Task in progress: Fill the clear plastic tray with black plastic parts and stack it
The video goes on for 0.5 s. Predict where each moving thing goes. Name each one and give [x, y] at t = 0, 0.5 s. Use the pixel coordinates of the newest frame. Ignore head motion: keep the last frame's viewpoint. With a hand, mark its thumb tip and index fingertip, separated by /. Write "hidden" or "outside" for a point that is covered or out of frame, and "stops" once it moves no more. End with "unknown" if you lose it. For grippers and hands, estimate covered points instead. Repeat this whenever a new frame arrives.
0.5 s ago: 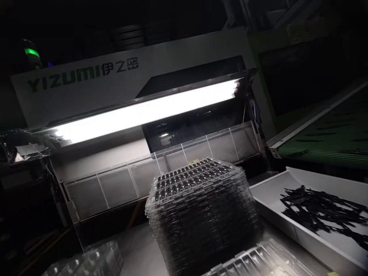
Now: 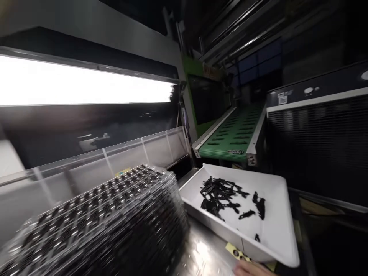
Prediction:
right hand: [244, 261]/[230, 240] [209, 178]/[209, 175]

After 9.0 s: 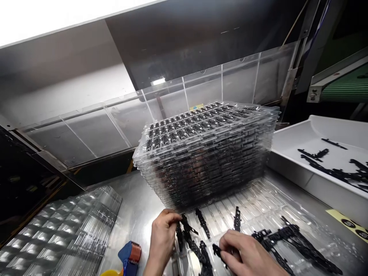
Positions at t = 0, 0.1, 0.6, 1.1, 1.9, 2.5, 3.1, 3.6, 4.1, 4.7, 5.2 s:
slim black plastic part: [187, 226] [189, 224] [194, 224] stops
slim black plastic part: [221, 255] [226, 251] [224, 218] [209, 216] [211, 220] stops
slim black plastic part: hidden hidden hidden [200, 257] [206, 255] [215, 208] [216, 211] [225, 217] stops
slim black plastic part: [237, 219] [237, 219] [237, 219] [237, 219] [243, 222] [233, 207] [231, 209] [234, 213] stops
slim black plastic part: hidden hidden hidden hidden hidden hidden hidden hidden [250, 241] [241, 208] [235, 200]
slim black plastic part: hidden hidden hidden hidden hidden hidden hidden [261, 241] [240, 200] [247, 207] [248, 206]
left hand: [172, 221]/[182, 220] [174, 221]/[185, 218] [187, 218]/[194, 209] [191, 244]/[199, 245] [194, 253]/[202, 248] [215, 211]/[216, 214] [210, 213]/[212, 210] unknown
right hand: [225, 253]/[226, 259] [226, 245]/[230, 253] [226, 217]/[219, 220] [215, 234]/[207, 225] [243, 216]/[235, 219] [234, 208]/[227, 212] [229, 217]/[225, 219] [271, 245]/[262, 243] [242, 202]/[238, 201] [245, 198]/[239, 196] [246, 197]/[243, 201]

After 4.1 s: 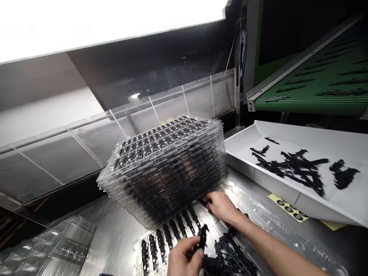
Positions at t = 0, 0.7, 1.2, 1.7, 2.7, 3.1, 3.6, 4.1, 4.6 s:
slim black plastic part: [202, 239] [199, 211] [198, 205] [198, 208] [202, 214] stops
slim black plastic part: hidden hidden hidden hidden [252, 233] [242, 200] [221, 197] [223, 199] [224, 200]
slim black plastic part: hidden hidden hidden hidden [242, 234] [246, 230] [239, 239] [216, 209] [214, 201]
left hand: [199, 243]/[199, 234] [199, 216]/[202, 213] [201, 216]/[205, 215] [204, 220]/[205, 213] [243, 235]/[247, 233] [249, 246]/[248, 239] [233, 239]/[236, 243] [208, 209]/[213, 213] [218, 207]/[221, 206]
right hand: [210, 205]/[207, 204] [209, 200]/[206, 199] [212, 199]/[211, 203] [214, 203]/[211, 205] [253, 236]/[247, 232] [248, 196]/[245, 196] [227, 199]/[228, 201] [228, 197]/[230, 203] [231, 198]/[225, 197]

